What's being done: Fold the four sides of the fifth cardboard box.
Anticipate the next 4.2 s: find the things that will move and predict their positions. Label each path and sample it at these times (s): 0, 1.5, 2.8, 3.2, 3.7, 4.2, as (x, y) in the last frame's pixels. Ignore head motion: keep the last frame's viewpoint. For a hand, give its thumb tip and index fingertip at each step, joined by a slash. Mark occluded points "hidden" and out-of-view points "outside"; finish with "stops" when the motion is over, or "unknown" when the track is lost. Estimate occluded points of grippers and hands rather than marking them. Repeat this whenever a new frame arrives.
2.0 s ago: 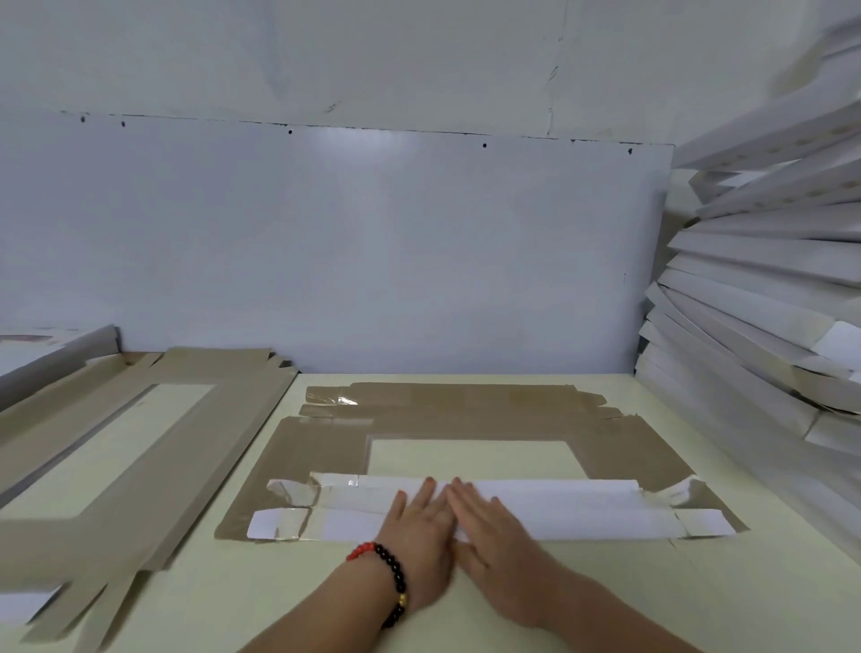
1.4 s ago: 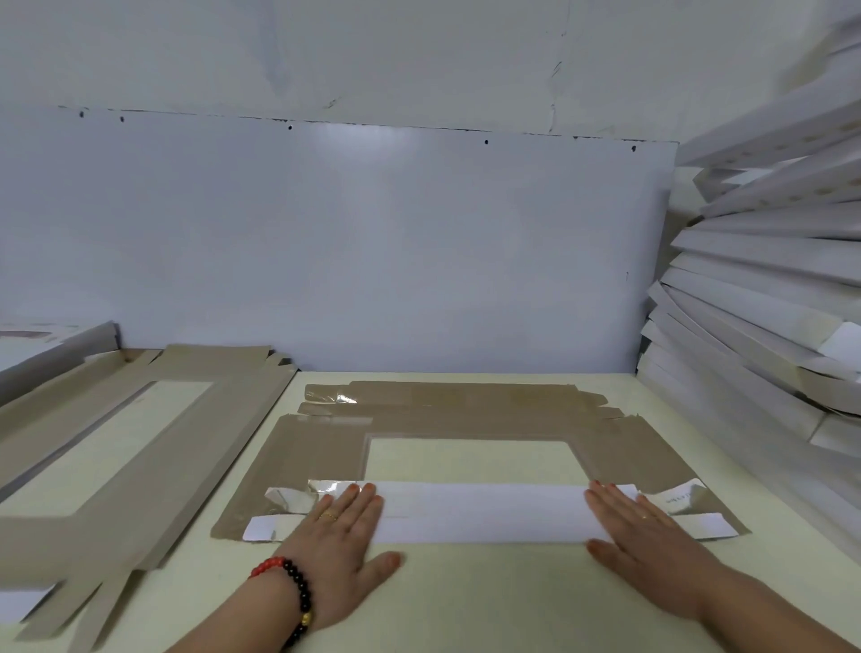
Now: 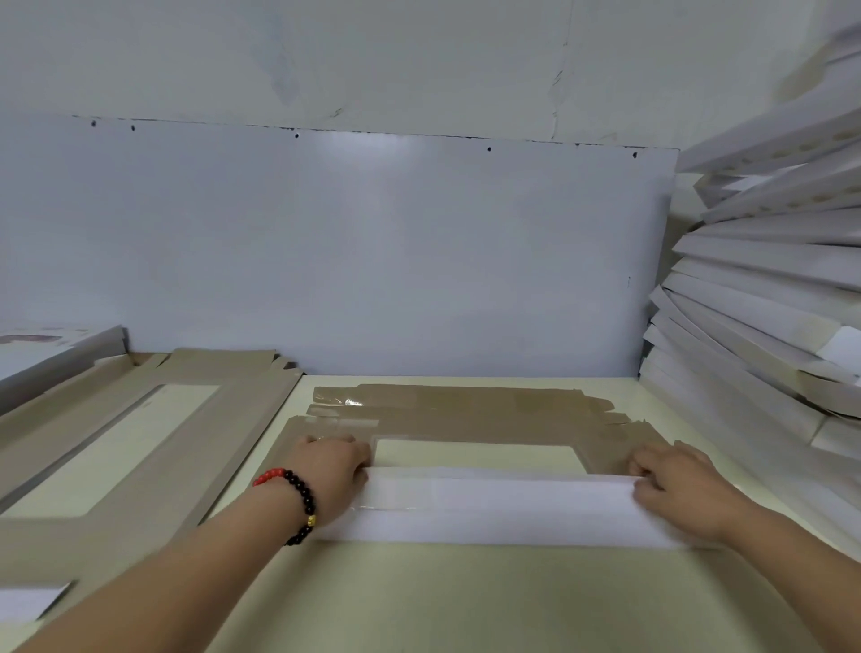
brown and white cardboard box blank with window: (482, 464) (482, 472) (483, 473) (482, 474) (487, 481) (490, 481)
left hand: (361, 457)/(363, 465) (454, 525)/(412, 514) (355, 551)/(367, 554) (382, 537)/(412, 512) (455, 522)/(447, 482) (401, 527)/(392, 479)
right hand: (638, 475)/(637, 481) (497, 513)/(524, 494) (610, 570)/(605, 562) (612, 606)/(583, 566) (471, 519)/(461, 502) (547, 521)/(548, 478)

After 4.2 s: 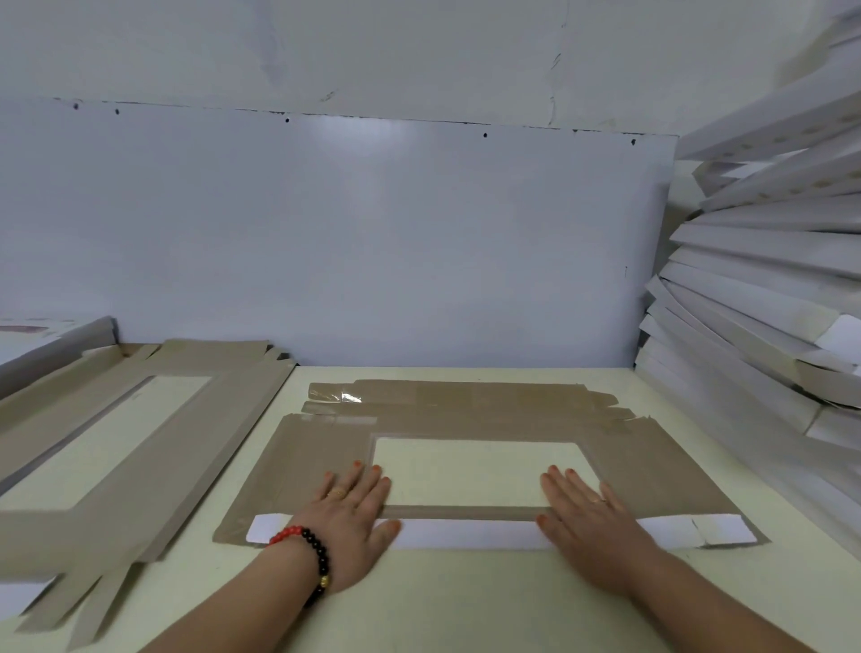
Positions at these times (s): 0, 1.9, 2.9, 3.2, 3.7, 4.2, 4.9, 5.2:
brown and white cardboard box blank with window: (484, 471) (476, 489) (469, 486) (470, 486) (464, 490) (474, 489) stops
left hand: (394, 517)/(386, 470) (451, 544)/(459, 502) (463, 564)/(458, 528) (464, 580)/(462, 516) (496, 648)/(480, 572) (419, 537)/(421, 534) (455, 516)/(437, 462) (379, 514)/(366, 465)
right hand: (541, 511)/(542, 469) (633, 541)/(585, 494) (424, 614)/(418, 581) (528, 602)/(503, 606) (551, 563)/(541, 567) (539, 551)/(539, 537) (476, 520)/(472, 469) (573, 519)/(571, 473)

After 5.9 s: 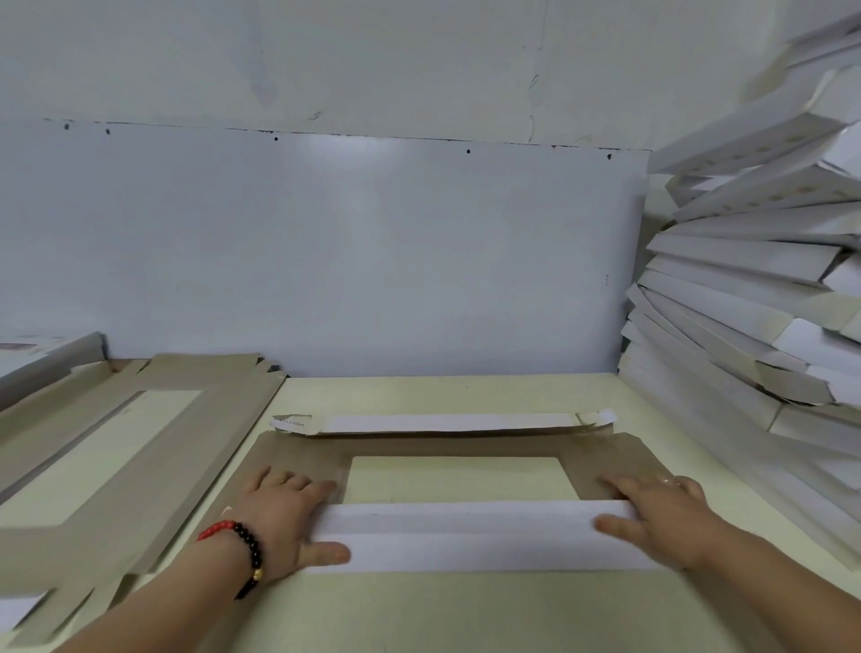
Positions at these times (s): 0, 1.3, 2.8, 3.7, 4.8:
left hand: (350, 550)/(337, 482) (449, 550)/(437, 490) (417, 554)/(411, 542) (331, 523)/(320, 483) (410, 539)/(431, 523)
right hand: (593, 516)/(597, 471) (470, 563)/(468, 528) (471, 590)/(484, 582) (594, 519)/(591, 477) (667, 607)/(668, 622)

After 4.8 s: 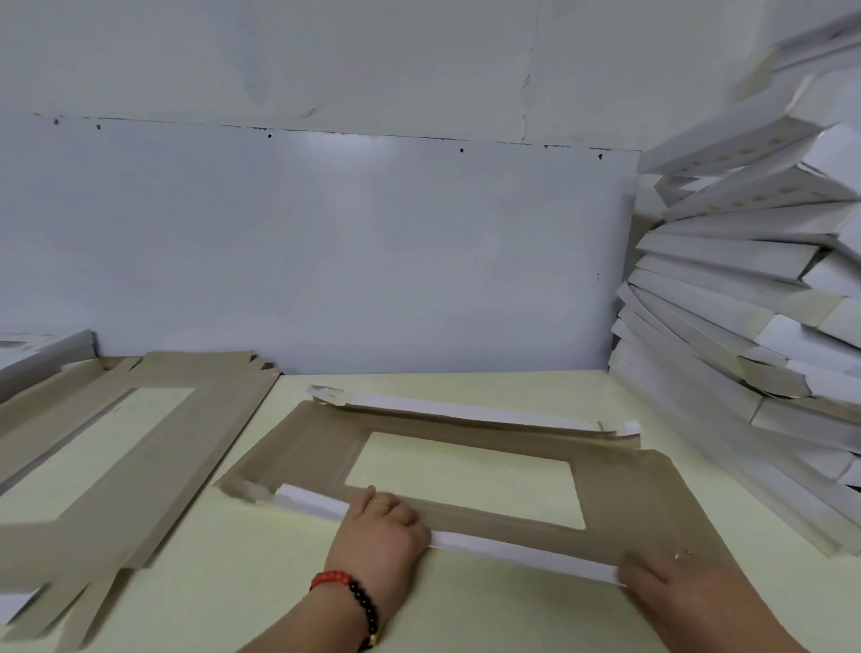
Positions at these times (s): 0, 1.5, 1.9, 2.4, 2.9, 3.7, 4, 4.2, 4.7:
brown and white cardboard box blank with window: (468, 479) (453, 460) stops
left hand: (404, 532)/(425, 517) (353, 529)/(374, 539) (367, 604)/(407, 589) (382, 536)/(390, 461) (460, 541)/(459, 490) (438, 532)/(378, 488) (404, 516)/(377, 480) (398, 528)/(380, 481) (413, 596)/(412, 556)
right hand: (654, 594)/(655, 608) (559, 620)/(508, 571) (592, 595)/(539, 586) (549, 542)/(544, 499) (465, 536)/(438, 493) (504, 524)/(517, 481) (542, 504)/(544, 481) (534, 506)/(538, 485) (551, 584)/(554, 570)

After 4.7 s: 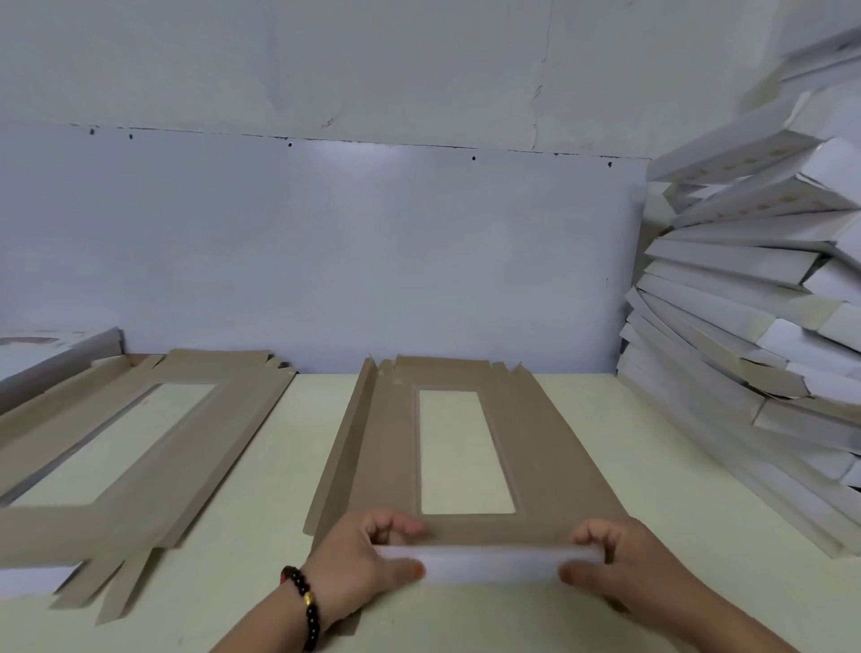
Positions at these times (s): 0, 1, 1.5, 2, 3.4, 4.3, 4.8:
left hand: (426, 578)/(424, 543) (447, 555)/(454, 497) (426, 539)/(413, 486) (387, 593)/(396, 606) (439, 533)/(421, 488) (442, 542)/(454, 511) (556, 588)/(522, 580)
right hand: (556, 572)/(559, 559) (498, 618)/(500, 580) (498, 545)/(487, 498) (588, 548)/(551, 523) (511, 524)/(507, 482) (607, 530)/(596, 530) (562, 537)/(567, 552)

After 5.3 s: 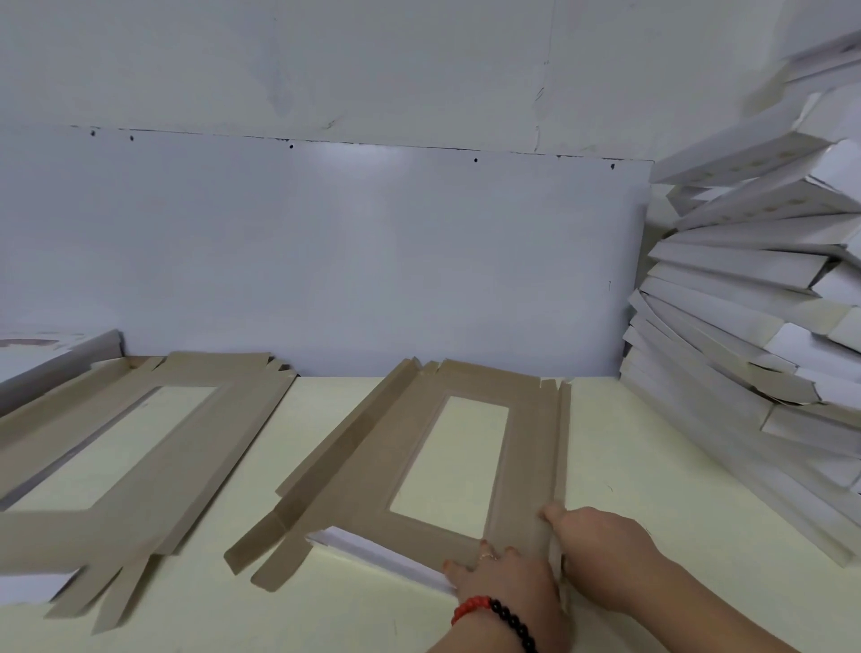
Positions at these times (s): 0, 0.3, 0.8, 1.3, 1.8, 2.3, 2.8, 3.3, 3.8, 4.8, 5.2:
brown and white cardboard box blank with window: (457, 464) (461, 462) (480, 451) (479, 463) (463, 459) (487, 471) (477, 458) (464, 445) stops
left hand: (553, 592)/(532, 552) (492, 597)/(484, 592) (340, 546)/(367, 526) (484, 550)/(493, 512) (394, 511)/(412, 513) (375, 485)/(397, 462) (386, 536)/(402, 515) (458, 560)/(451, 513) (426, 563)/(435, 551) (455, 543)/(457, 483) (447, 525)/(424, 483)
right hand: (580, 546)/(550, 513) (599, 518)/(566, 483) (611, 503)/(599, 502) (523, 552)/(515, 528) (573, 555)/(566, 552) (531, 633)/(521, 585) (463, 648)/(463, 542) (576, 591)/(508, 545) (569, 569)/(552, 565) (468, 533)/(450, 490) (483, 529)/(492, 485)

